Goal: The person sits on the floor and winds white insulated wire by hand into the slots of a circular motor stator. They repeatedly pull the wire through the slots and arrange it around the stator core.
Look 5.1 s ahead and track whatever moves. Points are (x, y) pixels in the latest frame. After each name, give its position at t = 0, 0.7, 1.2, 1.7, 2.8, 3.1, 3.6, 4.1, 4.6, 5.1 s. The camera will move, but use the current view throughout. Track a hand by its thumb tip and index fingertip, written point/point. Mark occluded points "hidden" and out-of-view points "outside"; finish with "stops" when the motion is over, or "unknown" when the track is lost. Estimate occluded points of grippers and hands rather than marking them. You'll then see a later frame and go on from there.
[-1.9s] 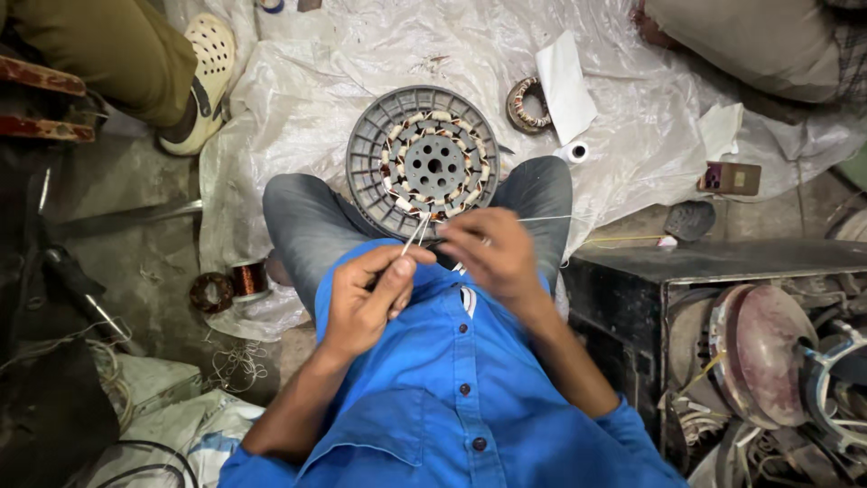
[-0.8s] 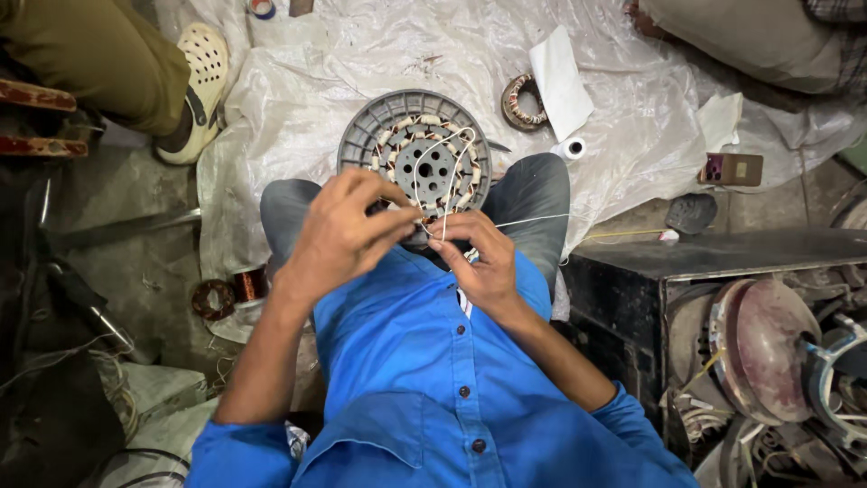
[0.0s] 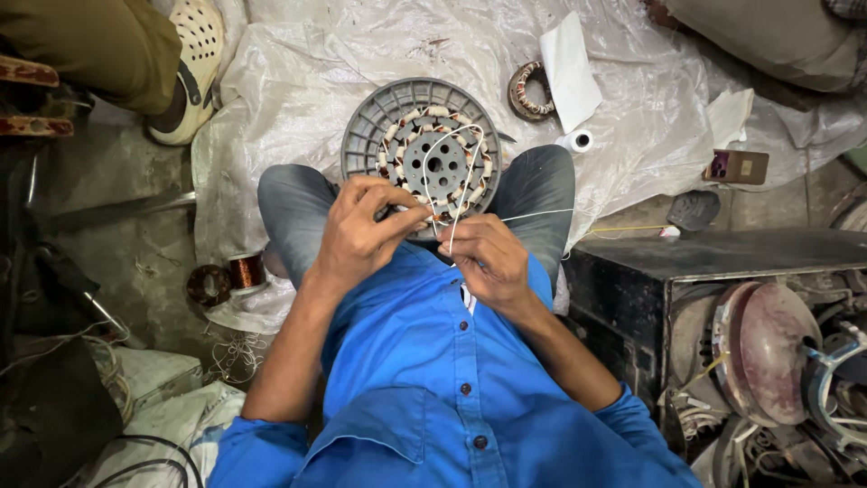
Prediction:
white insulated wire: (458, 176) (436, 166) (433, 175) (434, 172) (491, 216) (450, 248) (426, 252) (438, 257) (489, 261) (427, 274)
left hand: (416, 227)/(426, 211) (418, 227)/(421, 214) (420, 227)/(421, 214) (422, 227)/(431, 212) (426, 224)/(427, 209) (423, 226)/(428, 209) (410, 226)/(424, 210) (412, 224)/(425, 209) (451, 299)/(451, 281) (388, 290)/(396, 282)
right hand: (440, 250)/(449, 248) (439, 201)/(446, 195) (428, 205)/(440, 203) (434, 196)/(443, 184) (543, 204)/(579, 163) (451, 278)/(443, 261) (431, 289)/(406, 267) (442, 301)/(433, 288) (565, 221)/(566, 213) (487, 271)/(486, 261)

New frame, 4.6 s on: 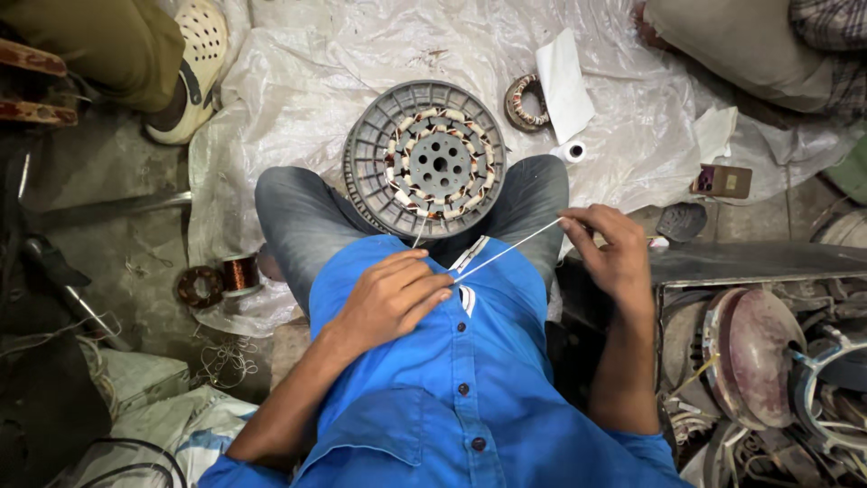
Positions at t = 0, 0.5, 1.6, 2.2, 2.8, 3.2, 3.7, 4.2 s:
white insulated wire: (488, 262) (427, 273) (468, 225) (445, 301) (431, 190) (345, 227) (431, 277) (370, 205)
left hand: (450, 297)/(451, 280) (389, 287)/(397, 279) outside/(384, 457) (437, 318)/(439, 286) (371, 259)/(366, 231) (161, 220)/(184, 217) (423, 286)/(429, 280) (314, 221)/(283, 196)
right hand: (562, 224)/(563, 216) (486, 271)/(485, 260) (466, 259)/(461, 251) (466, 296)/(468, 283) (477, 269)/(480, 256) (506, 238)/(509, 227) (467, 273)/(470, 260) (505, 254)/(507, 244)

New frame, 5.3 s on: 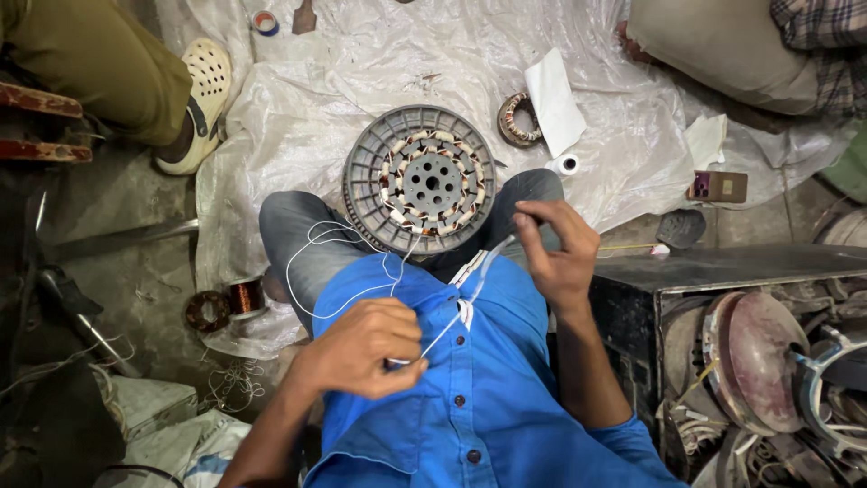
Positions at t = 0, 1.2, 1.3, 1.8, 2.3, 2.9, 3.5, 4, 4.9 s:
white insulated wire: (393, 282) (341, 249) (334, 245) (328, 241) (329, 241) (325, 241) (322, 242) (343, 240) (423, 289)
left hand: (421, 366)/(396, 361) (426, 261)/(424, 255) (428, 261)/(426, 256) (419, 246)/(410, 242) (419, 251)/(411, 250) (417, 249)/(408, 250) (416, 254)/(421, 240) (438, 302)/(435, 293) (437, 357)/(452, 352)
right hand: (522, 216)/(523, 205) (464, 270)/(470, 261) (461, 262)/(471, 252) (469, 228)/(476, 228) (469, 227)/(474, 227) (464, 230)/(474, 231) (446, 210)/(452, 209) (457, 247)/(460, 229) (447, 309)/(434, 292)

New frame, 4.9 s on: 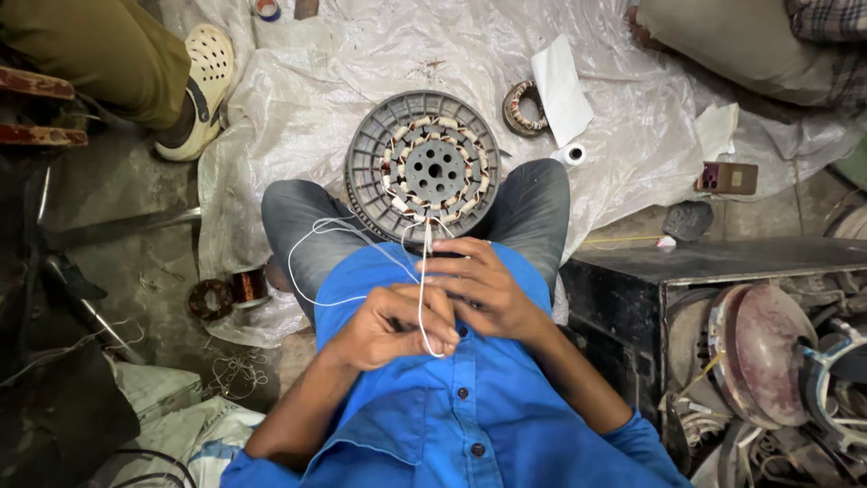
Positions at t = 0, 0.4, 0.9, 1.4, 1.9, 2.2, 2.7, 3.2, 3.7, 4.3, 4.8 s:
white insulated wire: (423, 278) (429, 226) (433, 242) (457, 218) (432, 226) (510, 216) (519, 207) (440, 228) (481, 228) (440, 210) (450, 204)
left hand: (437, 347)/(452, 342) (362, 314)/(396, 294) (436, 275)/(449, 277) (406, 263)/(420, 268) (420, 268)/(431, 271) (415, 265)/(426, 268) (401, 263)/(413, 266) (418, 276)/(428, 277) (413, 269)/(427, 262) (410, 213)/(409, 196) (419, 236)/(418, 219)
right hand: (448, 298)/(434, 281) (628, 224)/(617, 213) (551, 206)/(584, 178) (732, 179)/(714, 181) (487, 262)/(481, 251) (703, 167)/(722, 162) (674, 186)/(666, 187) (480, 259)/(479, 238) (606, 200)/(614, 186) (436, 246)/(439, 237) (442, 252)/(447, 247)

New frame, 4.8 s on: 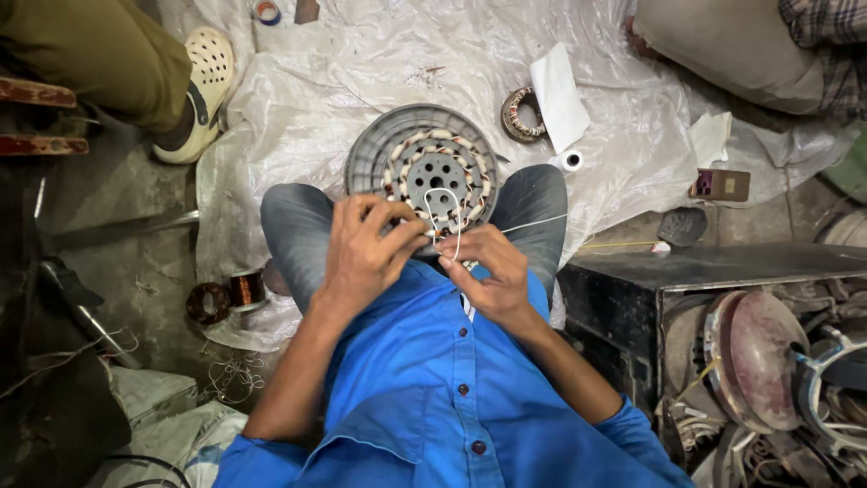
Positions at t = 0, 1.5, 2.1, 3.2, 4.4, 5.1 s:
white insulated wire: (452, 210) (444, 204) (444, 193) (545, 216) (428, 260) (428, 272)
left hand: (421, 242)/(421, 226) (417, 241)/(420, 227) (421, 242)/(433, 225) (425, 240)/(431, 226) (420, 244)/(421, 228) (423, 259)/(435, 240)
right hand: (444, 258)/(449, 253) (441, 217)/(448, 213) (440, 213)/(440, 199) (659, 192)/(668, 195) (428, 284)/(418, 281) (431, 302)/(425, 293)

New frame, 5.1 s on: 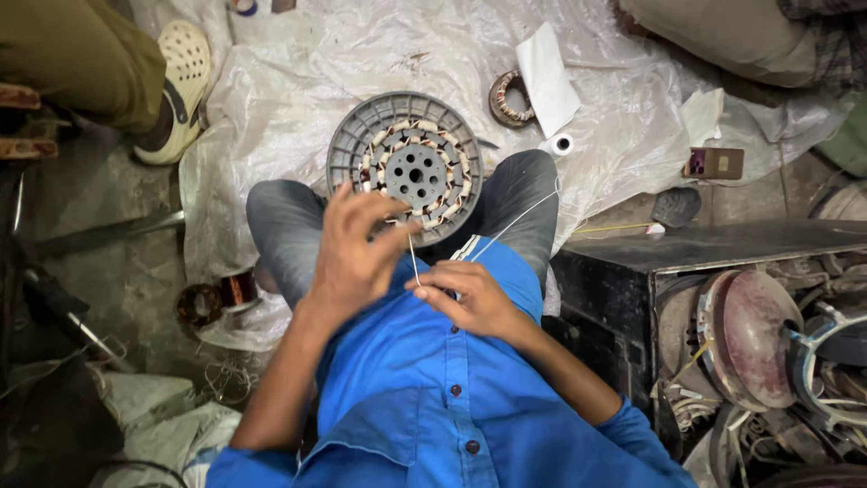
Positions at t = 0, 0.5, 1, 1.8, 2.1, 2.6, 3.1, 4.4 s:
white insulated wire: (415, 264) (497, 254) (433, 300) (420, 290) (313, 244) (386, 285) (380, 224) (335, 318)
left hand: (409, 251)/(420, 232) (439, 300)/(441, 285) (436, 322)/(438, 290) (403, 310)/(401, 286) (219, 263)/(198, 242) (355, 290)/(361, 288) (367, 251)/(344, 227) (338, 360)/(323, 355)
right hand: (420, 295)/(413, 286) (573, 208)/(574, 201) (455, 302)/(456, 289) (451, 292)/(457, 280) (516, 231)/(520, 224) (455, 288)/(460, 273) (456, 279)/(460, 266) (638, 168)/(640, 158)

